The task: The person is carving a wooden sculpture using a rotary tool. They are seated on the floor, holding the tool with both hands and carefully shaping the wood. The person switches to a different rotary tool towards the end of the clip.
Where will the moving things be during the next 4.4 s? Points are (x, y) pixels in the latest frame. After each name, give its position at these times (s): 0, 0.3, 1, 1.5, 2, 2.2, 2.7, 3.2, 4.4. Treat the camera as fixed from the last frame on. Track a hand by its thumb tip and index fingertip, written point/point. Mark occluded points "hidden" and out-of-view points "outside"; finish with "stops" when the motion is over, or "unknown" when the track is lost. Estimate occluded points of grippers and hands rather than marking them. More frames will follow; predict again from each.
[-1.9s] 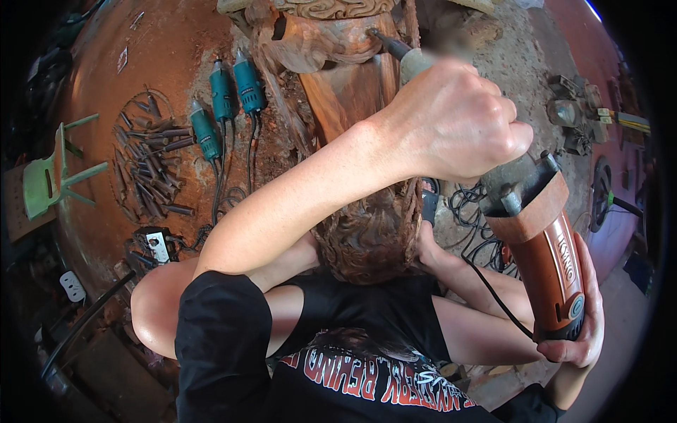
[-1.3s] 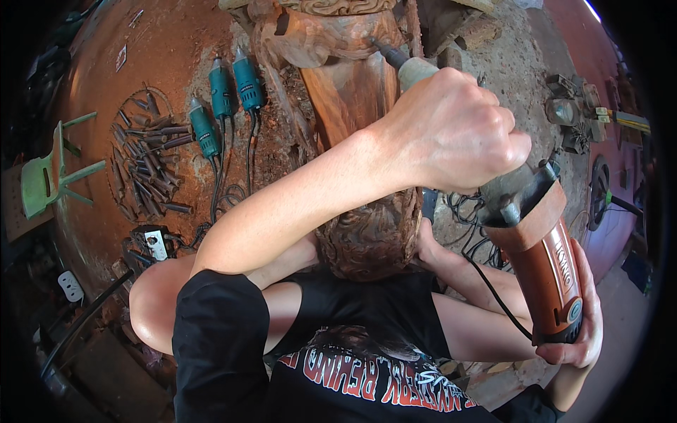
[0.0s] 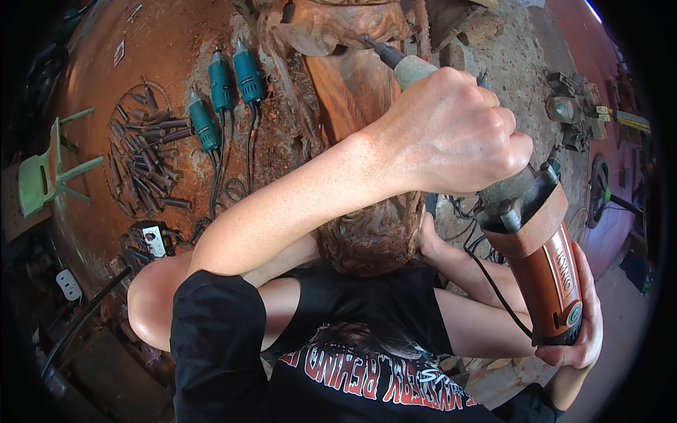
orange rotary die grinder: (513, 207) (513, 207) (509, 205) (505, 175) (505, 174) (505, 180) (508, 199) (508, 210) (502, 189)
left hand: (488, 146)/(486, 142) (485, 146)/(484, 142) (485, 142)/(474, 139) (477, 108)/(469, 108) (475, 112)/(472, 109) (476, 118)/(471, 114) (482, 137)/(477, 135) (483, 149)/(478, 146) (473, 126)/(470, 121)

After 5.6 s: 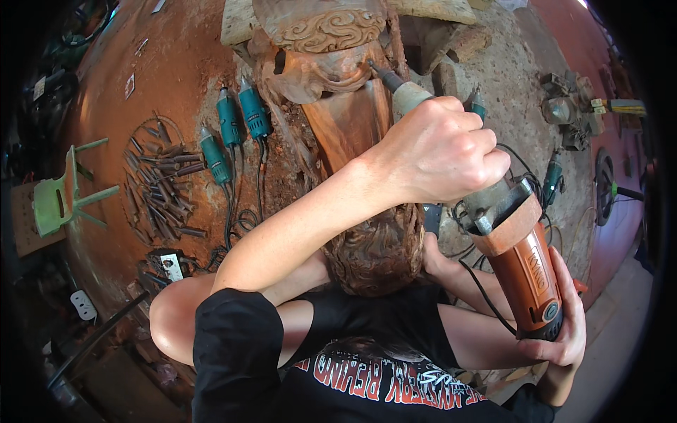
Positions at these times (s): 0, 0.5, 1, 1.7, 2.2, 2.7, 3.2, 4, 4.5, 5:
orange rotary die grinder: (497, 214) (495, 223) (494, 224) (491, 224) (490, 227) (483, 228) (479, 224) (476, 218) (473, 206) (488, 228)
left hand: (476, 164)/(473, 161) (470, 174)/(467, 171) (470, 175)/(467, 170) (467, 174)/(462, 171) (464, 178)/(458, 174) (455, 178)/(449, 175) (449, 171)/(442, 169) (446, 167)/(440, 163) (444, 152)/(434, 148) (460, 172)/(450, 171)
right hand: (526, 350)/(548, 247) (527, 358)/(547, 252) (527, 359)/(546, 252) (523, 363)/(545, 253) stops

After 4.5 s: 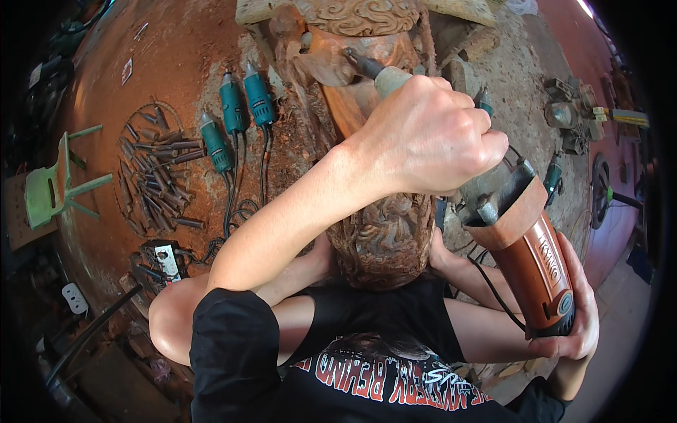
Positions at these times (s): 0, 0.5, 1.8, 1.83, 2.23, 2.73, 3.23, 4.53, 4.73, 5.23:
orange rotary die grinder: (495, 201) (506, 223) (500, 233) (500, 233) (498, 230) (497, 231) (497, 237) (502, 227) (497, 225) (509, 204)
left hand: (471, 147)/(464, 143) (484, 168)/(477, 166) (481, 182)/(478, 179) (480, 182)/(477, 179) (476, 177)/(472, 174) (476, 177)/(472, 173) (476, 183)/(470, 181) (485, 176)/(482, 173) (480, 179)/(479, 175) (491, 155)/(490, 148)
right hand: (538, 357)/(554, 236) (535, 358)/(557, 256) (523, 363)/(545, 270) (523, 363)/(545, 270) (522, 368)/(549, 270) (521, 366)/(549, 273) (515, 356)/(535, 315) (518, 346)/(541, 281) (517, 357)/(542, 270) (540, 344)/(551, 244)

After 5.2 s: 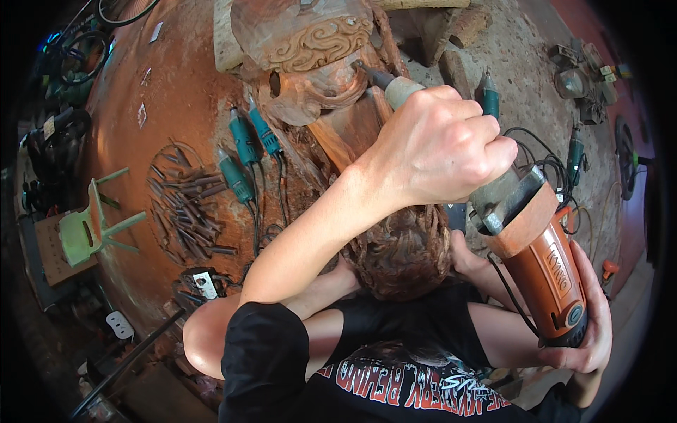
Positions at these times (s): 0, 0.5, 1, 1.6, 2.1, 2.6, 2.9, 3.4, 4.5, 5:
orange rotary die grinder: (509, 207) (510, 212) (508, 221) (507, 232) (503, 235) (499, 234) (501, 219) (492, 206) (510, 228) (519, 227)
left hand: (481, 156)/(477, 151) (482, 161)/(477, 156) (482, 171)/(476, 166) (479, 180)/(474, 176) (472, 184)/(465, 181) (465, 180)/(458, 178) (460, 165)/(447, 166) (454, 152)/(443, 150) (477, 177)/(467, 176) (489, 173)/(482, 170)
right hand: (549, 359)/(568, 241) (554, 360)/(576, 244) (549, 369)/(571, 252) (543, 380)/(571, 267) (541, 381)/(569, 268) (541, 380)/(570, 266) (542, 370)/(572, 252) (549, 359)/(569, 228) (550, 363)/(573, 251) (548, 363)/(579, 253)

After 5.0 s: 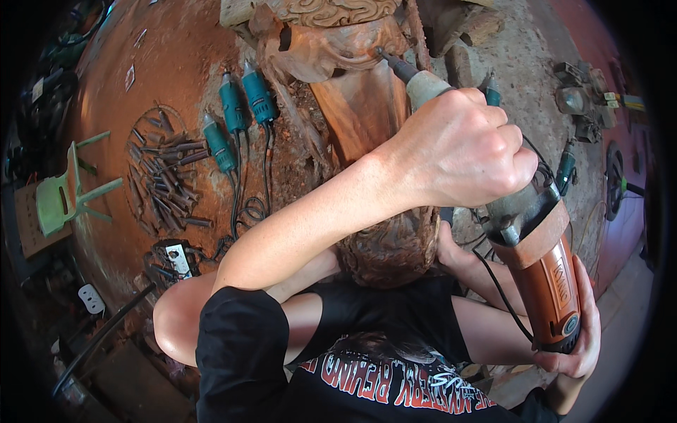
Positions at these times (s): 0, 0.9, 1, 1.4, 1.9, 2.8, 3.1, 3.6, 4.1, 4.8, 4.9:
orange rotary die grinder: (521, 221) (508, 228) (508, 226) (508, 224) (508, 236) (500, 227) (499, 222) (502, 222) (501, 217) (509, 219) (507, 210)
left hand: (499, 163)/(493, 158) (485, 167)/(474, 168) (482, 165)/(472, 166) (480, 165)/(471, 164) (484, 178)/(479, 177) (472, 161)/(462, 162) (464, 159)/(456, 155) (472, 157)/(462, 156) (469, 156)/(461, 152) (480, 158)/(471, 157) (475, 147)/(468, 143)
right hand: (540, 360)/(571, 257) (533, 373)/(565, 265) (533, 374)/(566, 263) (530, 378)/(566, 260) (525, 382)/(562, 271) (527, 384)/(566, 265) (527, 385)/(569, 257) (528, 388)/(570, 258) (528, 382)/(571, 254) (536, 377)/(574, 258) (538, 374)/(572, 249)

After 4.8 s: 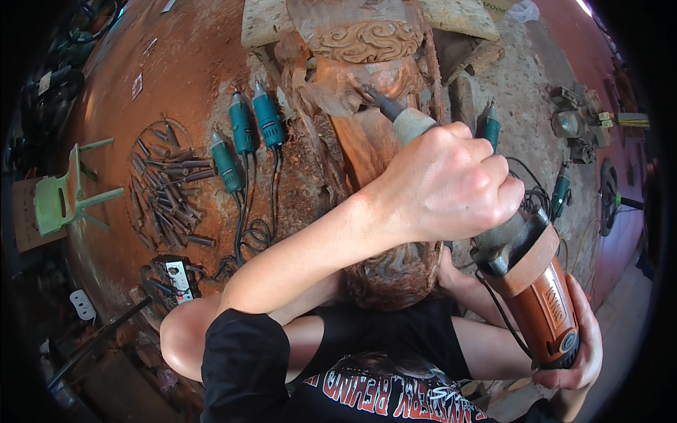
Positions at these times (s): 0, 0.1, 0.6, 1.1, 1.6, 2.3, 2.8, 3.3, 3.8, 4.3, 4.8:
orange rotary die grinder: (510, 244) (509, 237) (503, 217) (507, 228) (517, 248) (520, 242) (513, 251) (505, 248) (598, 166) (536, 174) (513, 119)
left hand: (487, 191)/(479, 191) (482, 182)/(477, 179) (477, 166)/(469, 164) (478, 178)/(472, 177) (498, 195)/(493, 195) (500, 192)/(496, 188) (495, 201)/(486, 200) (481, 198)/(476, 194) (585, 120)/(592, 106) (524, 121)/(541, 124) (529, 162)/(557, 155)
right hand: (537, 382)/(568, 276) (539, 380)/(566, 268) (543, 360)/(558, 249) (547, 364)/(562, 256) (529, 376)/(563, 285) (544, 372)/(567, 276) (537, 380)/(563, 280) (532, 382)/(560, 277) unknown

